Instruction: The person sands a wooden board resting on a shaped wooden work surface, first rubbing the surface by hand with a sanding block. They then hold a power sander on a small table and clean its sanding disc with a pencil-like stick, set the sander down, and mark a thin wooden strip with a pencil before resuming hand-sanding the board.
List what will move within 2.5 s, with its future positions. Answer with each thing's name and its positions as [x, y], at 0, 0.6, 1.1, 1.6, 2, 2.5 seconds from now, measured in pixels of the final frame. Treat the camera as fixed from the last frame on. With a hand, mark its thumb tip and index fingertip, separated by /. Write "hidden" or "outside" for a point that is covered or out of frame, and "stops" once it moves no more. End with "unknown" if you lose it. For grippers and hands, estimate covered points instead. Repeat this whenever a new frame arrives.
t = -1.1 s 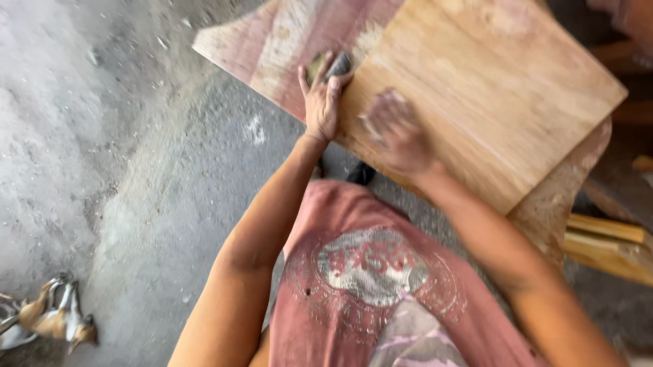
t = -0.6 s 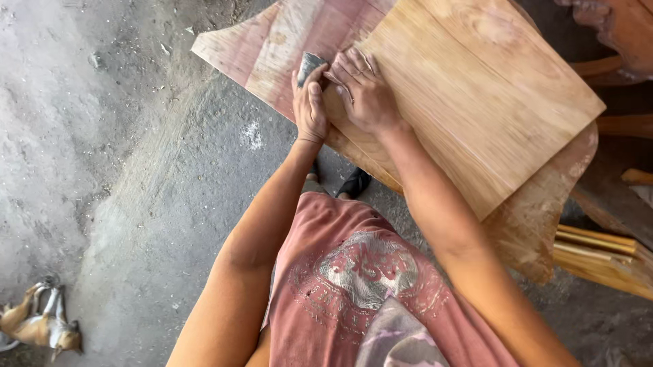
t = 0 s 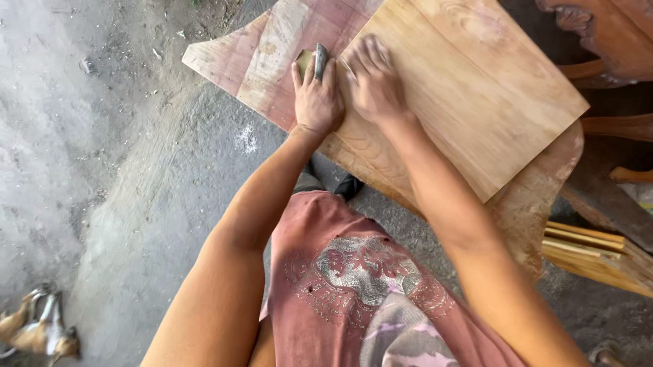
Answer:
small pale sanding block: [365, 59] [405, 87] [452, 125] [465, 134] [463, 114] [470, 114]
left hand: [340, 78]/[332, 53] [345, 82]/[332, 59] [343, 89]/[330, 64] [349, 92]/[331, 65] [350, 89]/[330, 62] [353, 87]/[332, 61]
right hand: [345, 70]/[347, 45] [372, 93]/[371, 65] [409, 114]/[401, 86] [424, 126]/[421, 106] [413, 102]/[404, 81] [427, 118]/[416, 99]

